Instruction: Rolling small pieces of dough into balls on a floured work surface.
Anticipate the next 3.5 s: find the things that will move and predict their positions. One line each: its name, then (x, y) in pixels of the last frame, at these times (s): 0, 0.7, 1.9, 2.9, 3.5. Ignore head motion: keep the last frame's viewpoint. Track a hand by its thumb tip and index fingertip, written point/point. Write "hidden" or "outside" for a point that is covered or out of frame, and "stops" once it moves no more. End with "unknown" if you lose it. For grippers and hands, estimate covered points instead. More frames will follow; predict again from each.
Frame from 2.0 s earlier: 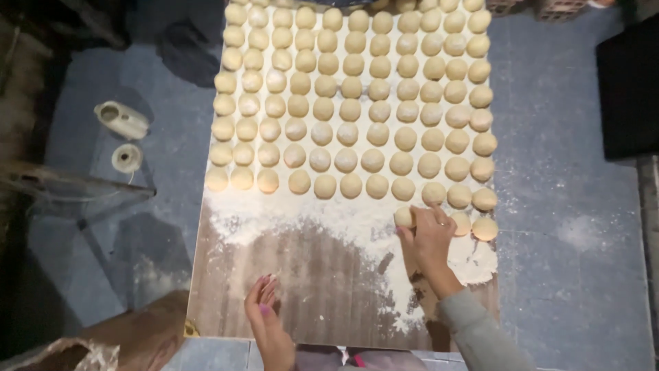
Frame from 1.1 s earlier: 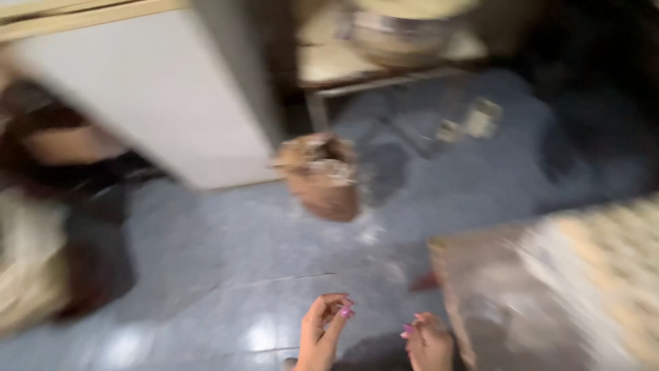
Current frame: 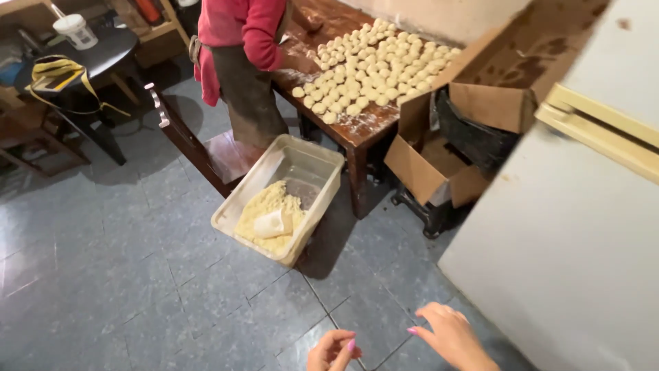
bunch of rough dough pieces: hidden hidden (330, 132) (330, 115) (329, 112)
left hand: (350, 345)/(350, 339) (323, 168)/(310, 158) (334, 124)/(340, 130) (310, 109)/(330, 109) (313, 107)/(329, 103)
right hand: (412, 332)/(417, 314) (374, 137)/(371, 140) (349, 107)/(346, 100) (360, 97)/(359, 91) (337, 87)/(334, 79)

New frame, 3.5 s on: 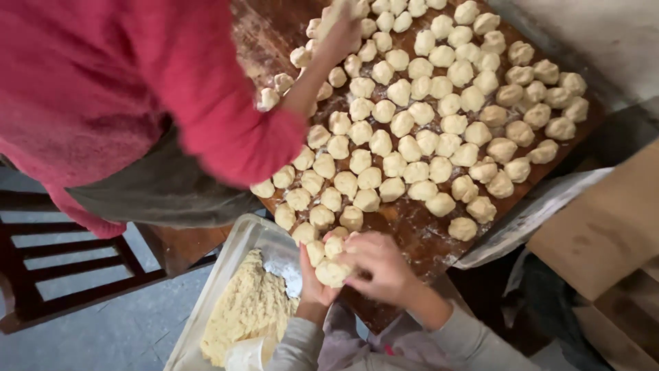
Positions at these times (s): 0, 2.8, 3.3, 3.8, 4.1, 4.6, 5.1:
bunch of rough dough pieces: (332, 258) hidden outside outside outside outside outside
right hand: (353, 267)/(346, 250) outside outside outside outside outside outside

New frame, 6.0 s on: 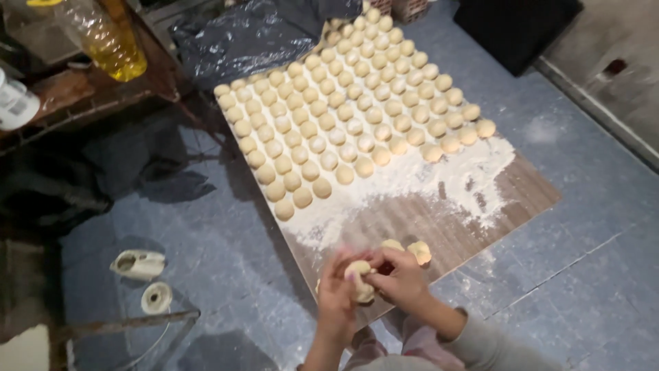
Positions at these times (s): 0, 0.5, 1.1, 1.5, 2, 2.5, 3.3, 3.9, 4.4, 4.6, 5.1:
small dough piece: (358, 278) (373, 260) (377, 224) (368, 230) (345, 227) hidden hidden hidden hidden hidden (421, 159)
left hand: (338, 267)/(349, 245) (371, 255)/(367, 225) (384, 203)/(387, 200) (374, 210)/(367, 199) (343, 213)/(342, 209) (365, 207)/(429, 149) (385, 173)/(443, 129) (399, 170)/(464, 137) (380, 187)/(427, 156) (376, 189)/(422, 160) (380, 224)/(352, 210)
right hand: (365, 285)/(364, 274) (380, 263)/(385, 256) (402, 226)/(395, 218) (391, 226)/(389, 219) (386, 237)/(379, 231) (401, 225)/(404, 192) unknown

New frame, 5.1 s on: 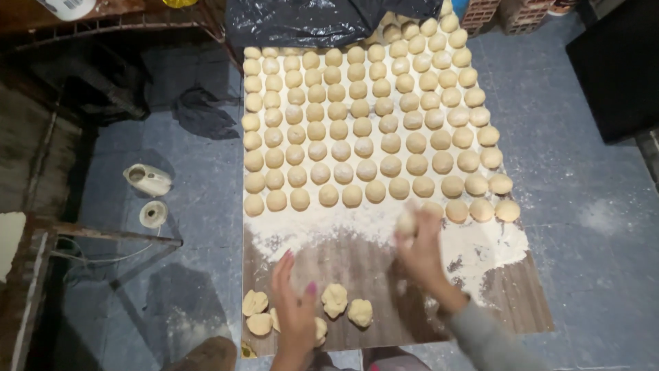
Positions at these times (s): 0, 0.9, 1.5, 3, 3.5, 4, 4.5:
small dough piece: (335, 299) (335, 299) (327, 302) (239, 367) (269, 354) (290, 344) (273, 331)
left hand: (316, 284)/(294, 256) (280, 325)/(270, 306) (250, 333)/(242, 313) (284, 344)/(287, 300) (313, 332)/(307, 290) (318, 302)/(328, 277) (294, 277)/(293, 248)
right hand: (394, 238)/(404, 211) (426, 217)/(428, 199) (335, 306)/(330, 299) (273, 338)/(280, 338) (298, 330)/(303, 327) (306, 329)/(313, 320) (293, 321)/(300, 307)

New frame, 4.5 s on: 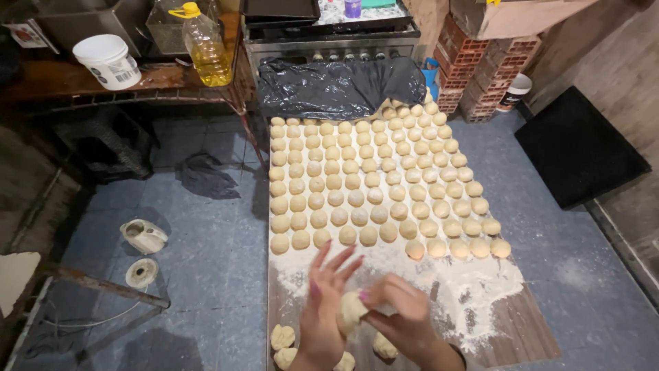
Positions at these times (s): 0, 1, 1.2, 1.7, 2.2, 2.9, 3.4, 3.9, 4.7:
small dough piece: (352, 308) hidden hidden hidden (384, 292) (390, 251) stops
small dough piece: (385, 346) (385, 346) (385, 346) (385, 346) (385, 346) (385, 346) (384, 346) (360, 334) (322, 317)
left hand: (355, 274)/(351, 253) (329, 275)/(416, 264) (322, 270)/(408, 255) (350, 280)/(421, 267) (355, 284)/(350, 252) (311, 342)/(295, 326) (306, 337)/(298, 323) (374, 315)/(375, 301) (335, 306)/(338, 293)
right hand: (357, 313)/(366, 295) (354, 365)/(345, 347) (348, 366)/(330, 364) outside/(346, 355) (380, 303)/(381, 275) (389, 261)/(393, 245) (396, 358)/(379, 337) (367, 343)/(367, 333) (345, 328)/(345, 320)

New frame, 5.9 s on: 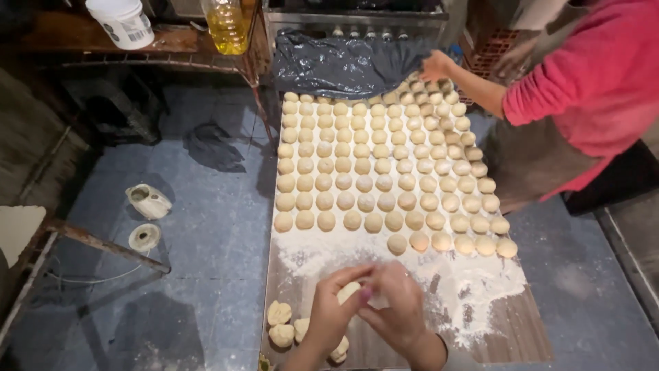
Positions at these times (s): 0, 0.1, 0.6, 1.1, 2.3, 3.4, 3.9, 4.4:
small dough piece: (350, 294) (347, 297) (339, 289) hidden hidden (363, 232) (372, 240) (372, 240)
small dough piece: (339, 349) (339, 349) (339, 349) (339, 349) (339, 349) (339, 349) (333, 327) (336, 317)
left hand: (361, 277)/(365, 266) (353, 265)/(358, 248) (326, 257)/(332, 245) (315, 274)/(379, 243) (317, 271)/(372, 248) (260, 336)/(253, 323) (305, 318)/(298, 303) (339, 306)/(331, 254)
right hand: (353, 296)/(362, 291) (355, 296)/(366, 279) (344, 298)/(351, 288) (336, 336)/(332, 311) (322, 354)/(321, 319) (359, 267)/(368, 244) (337, 331)/(337, 318) (344, 311)/(346, 298)

